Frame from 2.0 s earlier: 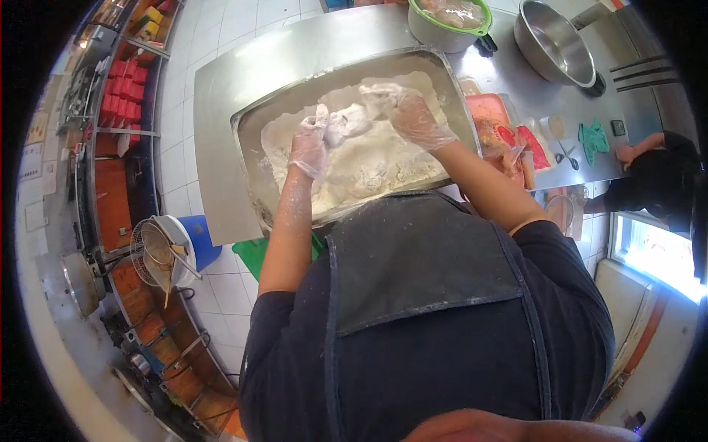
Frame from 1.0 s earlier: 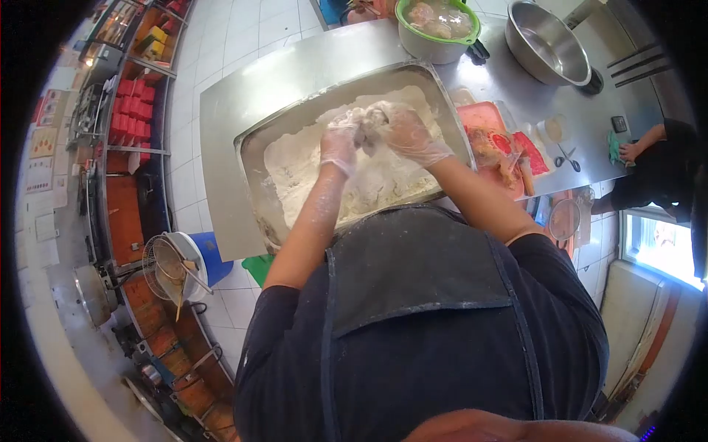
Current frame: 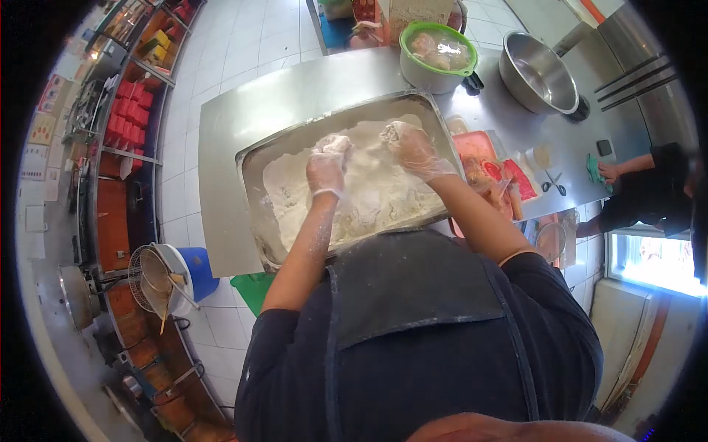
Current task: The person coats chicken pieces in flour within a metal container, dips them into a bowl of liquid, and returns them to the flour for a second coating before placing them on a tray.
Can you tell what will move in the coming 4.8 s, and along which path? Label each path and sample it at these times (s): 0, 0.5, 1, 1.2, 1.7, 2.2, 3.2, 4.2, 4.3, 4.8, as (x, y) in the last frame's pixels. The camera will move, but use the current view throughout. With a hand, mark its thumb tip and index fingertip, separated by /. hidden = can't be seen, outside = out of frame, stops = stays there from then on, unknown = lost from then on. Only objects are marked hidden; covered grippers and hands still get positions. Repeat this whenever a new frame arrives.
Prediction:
flour-coated chicken piece: (334, 146) (345, 148) (360, 152) (376, 150) (383, 144) (464, 41) hidden hidden hidden hidden
left hand: (349, 152)/(352, 139) (346, 150)/(348, 146) (348, 145)/(352, 147) (341, 146)/(348, 151) (330, 154)/(336, 158) (311, 189)/(310, 187) (308, 189)/(304, 187) (334, 148)/(347, 140) (341, 147)/(352, 140) (316, 171)/(318, 169)
right hand: (386, 144)/(387, 136) (379, 145)/(382, 136) (374, 151)/(372, 146) (390, 138)/(387, 134) (398, 131)/(394, 126) (467, 32)/(462, 28) (451, 39)/(451, 36) (364, 157)/(360, 152) (361, 159)/(358, 159) (391, 138)/(395, 133)

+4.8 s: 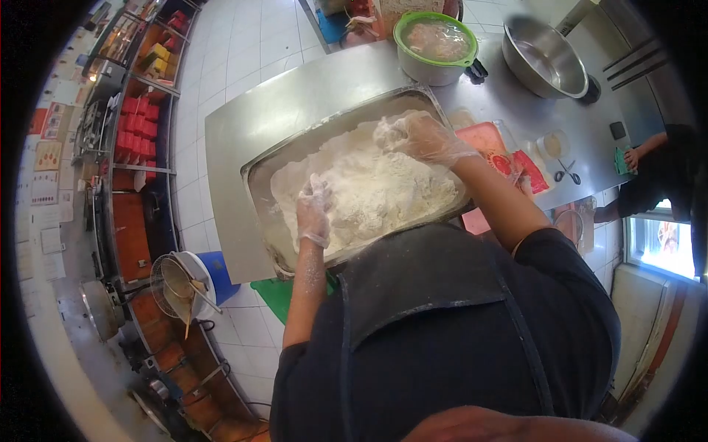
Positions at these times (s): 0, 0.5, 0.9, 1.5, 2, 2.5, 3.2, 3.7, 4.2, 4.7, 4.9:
flour-coated chicken piece: hidden hidden hidden (401, 147) (397, 148) (393, 149) (354, 176) (374, 163) (370, 167) (368, 169) (399, 152)
left hand: (318, 182)/(321, 177) (331, 188)/(334, 184) (333, 190)/(333, 185) (315, 198)/(313, 191) (317, 192)/(317, 186) (310, 193)/(314, 190) (366, 187)/(373, 184) (371, 156)/(380, 162) (362, 172)/(372, 166) (373, 192)/(372, 171) (328, 174)/(332, 163)
right hand: (389, 144)/(393, 138) (401, 145)/(399, 138) (394, 150)/(398, 140) (418, 169)/(420, 167) (398, 137)/(408, 134) (396, 152)/(397, 140) (368, 200)/(369, 185) (396, 169)/(397, 171) (379, 194)/(376, 168) (383, 187)/(384, 178) (396, 171)/(399, 166)

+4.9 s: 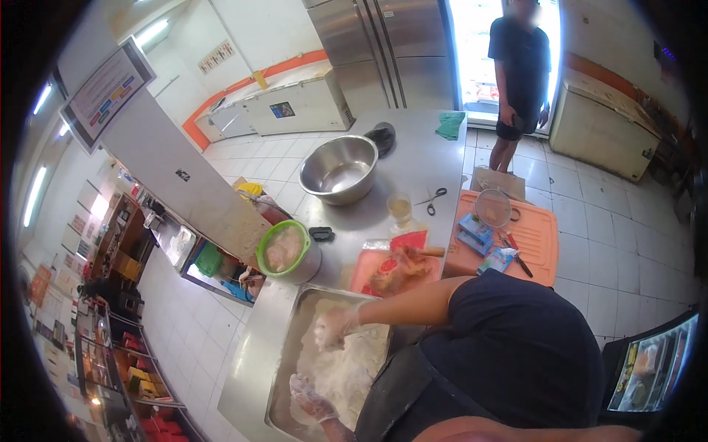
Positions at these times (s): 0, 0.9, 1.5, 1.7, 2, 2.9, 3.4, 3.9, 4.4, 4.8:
flour-coated chicken piece: (323, 335) (327, 352) (332, 346) (333, 338) (331, 339) (315, 345) (273, 255) (278, 251) hidden hidden
left hand: (301, 382)/(300, 375) (322, 357)/(327, 355) (325, 361)/(324, 357) (309, 367)/(312, 364) (307, 374)/(311, 372) (314, 390)/(316, 390) (323, 397)/(322, 395) (322, 401)/(323, 400) (321, 395)/(321, 395) (318, 392)/(320, 393)
right hand: (327, 347)/(328, 342) (335, 358)/(328, 358) (343, 357)/(336, 350) (340, 354)/(337, 349) (335, 353)/(334, 349) (312, 351)/(308, 349) (273, 259)/(272, 257) (269, 240)/(266, 238) (275, 235)/(275, 233) (276, 239)/(277, 235)

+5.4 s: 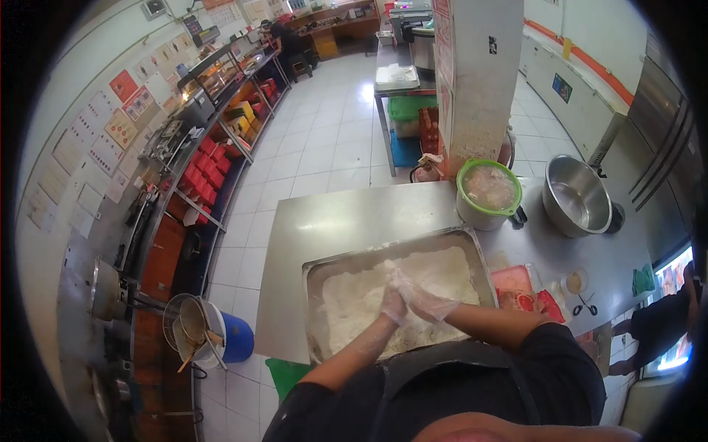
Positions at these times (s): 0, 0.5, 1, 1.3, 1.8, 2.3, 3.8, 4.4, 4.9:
left hand: (410, 288)/(406, 278) (418, 275)/(428, 279) (413, 283)/(431, 285) (367, 286)/(364, 285) (384, 298)/(382, 297) (386, 322)/(383, 324) (394, 326)/(394, 319) (395, 328)/(391, 317) (383, 306)/(385, 298)
right hand: (395, 282)/(390, 268) (405, 276)/(406, 266) (420, 278)/(417, 270) (436, 283)/(435, 277) (395, 302)/(395, 289) (418, 326)/(422, 321) (433, 316)/(437, 303) (438, 310)/(447, 301) (427, 313)/(435, 307)

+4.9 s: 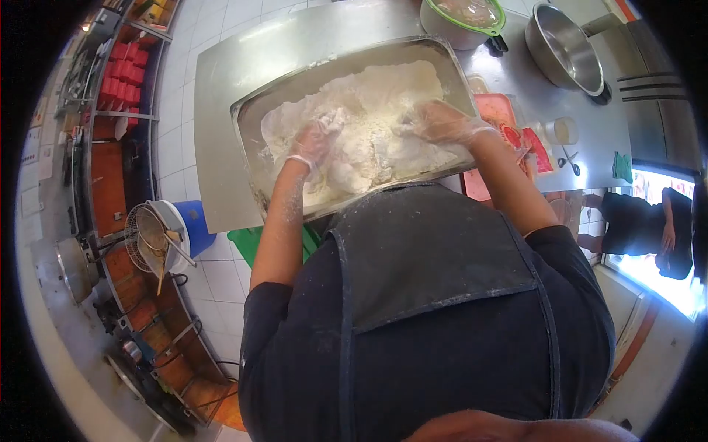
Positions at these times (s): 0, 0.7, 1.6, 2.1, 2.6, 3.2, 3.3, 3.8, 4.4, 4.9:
flour-coated chicken piece: hidden hidden hidden hidden (396, 144) (392, 120) (391, 122) (380, 129) (413, 111) (413, 110)
left hand: (338, 134)/(339, 123) (362, 143)/(355, 143) (358, 97)/(381, 98) (317, 115)/(328, 120) (300, 116)/(311, 119) (363, 109)/(369, 118) (369, 111)/(376, 120) (364, 129)/(368, 125) (311, 116)/(316, 117) (315, 113)/(322, 119)
right hand: (400, 135)/(408, 128) (383, 143)/(373, 127) (346, 94)/(337, 96) (421, 126)/(432, 119) (431, 135)/(435, 126) (415, 117)/(405, 97) (408, 118)/(398, 98) (397, 144)/(398, 133) (410, 102)/(413, 97) (414, 98)/(423, 94)

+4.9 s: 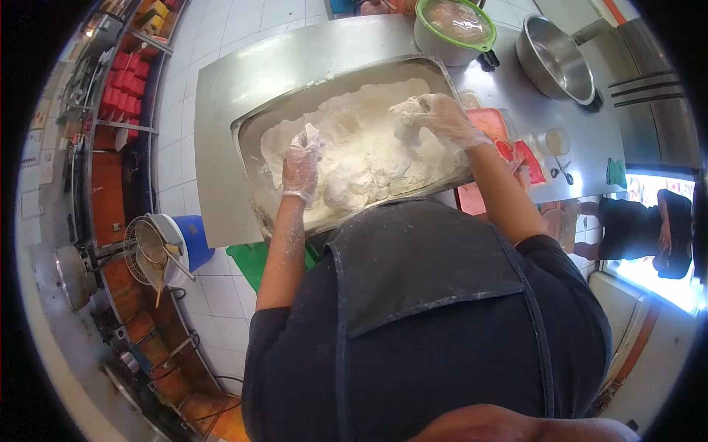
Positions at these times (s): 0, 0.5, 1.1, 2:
flour-coated chicken piece: (407, 128) (441, 52) (454, 23) (461, 25)
left hand: (313, 132)/(319, 137) (309, 140)/(317, 147) (311, 150)/(311, 155) (317, 143)/(318, 152)
right hand: (407, 117)/(417, 112) (448, 43)/(450, 42) (459, 15)/(466, 13) (470, 25)/(472, 25)

